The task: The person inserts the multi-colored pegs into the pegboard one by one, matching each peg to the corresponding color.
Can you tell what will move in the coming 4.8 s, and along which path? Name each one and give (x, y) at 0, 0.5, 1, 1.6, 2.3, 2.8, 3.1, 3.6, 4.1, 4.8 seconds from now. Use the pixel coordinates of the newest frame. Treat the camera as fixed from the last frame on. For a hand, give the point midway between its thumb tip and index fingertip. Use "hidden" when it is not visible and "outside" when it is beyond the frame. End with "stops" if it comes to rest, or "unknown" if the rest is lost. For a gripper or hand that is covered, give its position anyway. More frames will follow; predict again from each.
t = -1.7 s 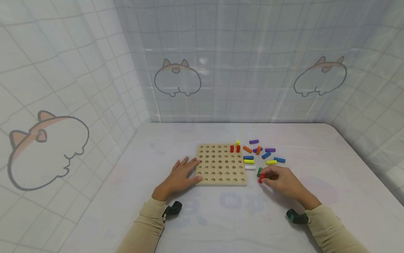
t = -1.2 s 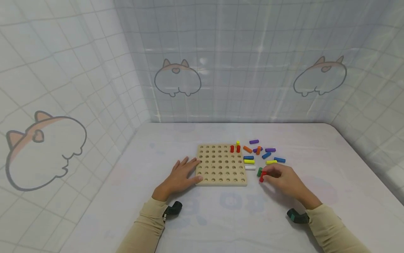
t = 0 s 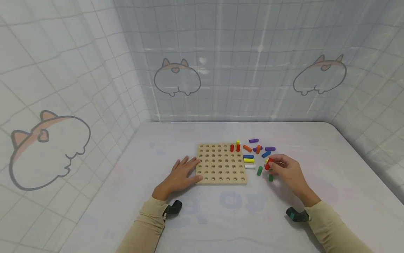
red peg: (268, 164) (263, 156) (258, 149) (248, 145) (237, 139) (232, 139) (230, 140) (228, 143) (226, 145) (226, 146)
right hand: (265, 161) (260, 152) (254, 146) (243, 143) (232, 137) (227, 136) (225, 137) (222, 141) (221, 143) (221, 145)

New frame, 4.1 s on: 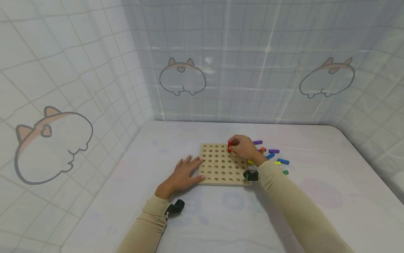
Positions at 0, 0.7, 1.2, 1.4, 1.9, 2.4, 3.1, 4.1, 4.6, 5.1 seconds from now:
yellow peg: (278, 163) (278, 163) (278, 163) (278, 163) (278, 163) (278, 163) (278, 163) (275, 161) (274, 161) (273, 156)
right hand: (224, 145) (224, 147) (229, 142) (235, 140) (251, 146) (262, 150) (271, 154) (269, 164) (268, 163) (267, 156)

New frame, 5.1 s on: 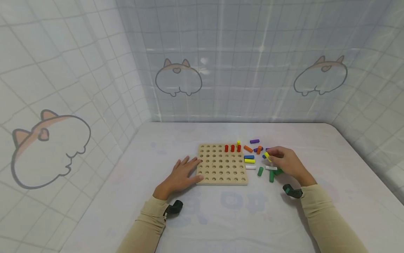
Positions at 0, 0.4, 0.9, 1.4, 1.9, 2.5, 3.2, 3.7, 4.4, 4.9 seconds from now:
yellow peg: (268, 156) (265, 155) (263, 150) (254, 141) (244, 135) (237, 134) (232, 139) (231, 142) stops
right hand: (263, 156) (260, 153) (258, 146) (250, 137) (239, 132) (232, 133) (226, 138) (226, 142) (226, 144) (226, 138)

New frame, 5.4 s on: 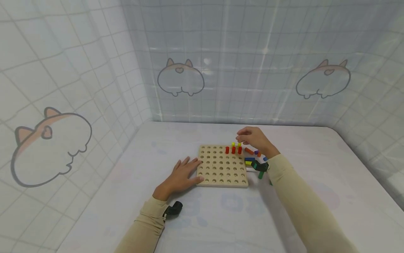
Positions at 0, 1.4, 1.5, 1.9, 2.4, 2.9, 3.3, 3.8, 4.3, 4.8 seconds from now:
yellow peg: (249, 163) (249, 163) (249, 163) (249, 163) (249, 164) (248, 164) (249, 161) (251, 153) (251, 150) (249, 146)
right hand: (233, 136) (248, 156) (247, 158) (246, 162) (244, 164) (245, 165) (245, 161) (246, 151) (248, 148) (245, 144)

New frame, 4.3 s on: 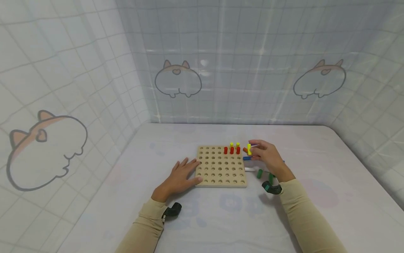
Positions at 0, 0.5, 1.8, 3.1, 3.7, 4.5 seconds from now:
yellow peg: (249, 149) (247, 145) (233, 135) (226, 143) stops
right hand: (246, 147) (243, 143) (229, 133) (221, 141) stops

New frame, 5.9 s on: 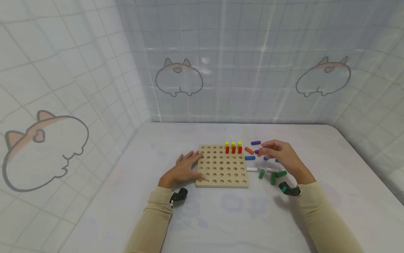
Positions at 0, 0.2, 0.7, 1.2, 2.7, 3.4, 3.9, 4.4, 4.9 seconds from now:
green peg: (282, 174) (282, 174) (282, 174) (282, 174) (281, 171) (284, 158) (278, 153) (271, 149) (265, 149)
right hand: (257, 149) (261, 152) (274, 159) (281, 168) (277, 174) (281, 160) (275, 152) (267, 145) (260, 146)

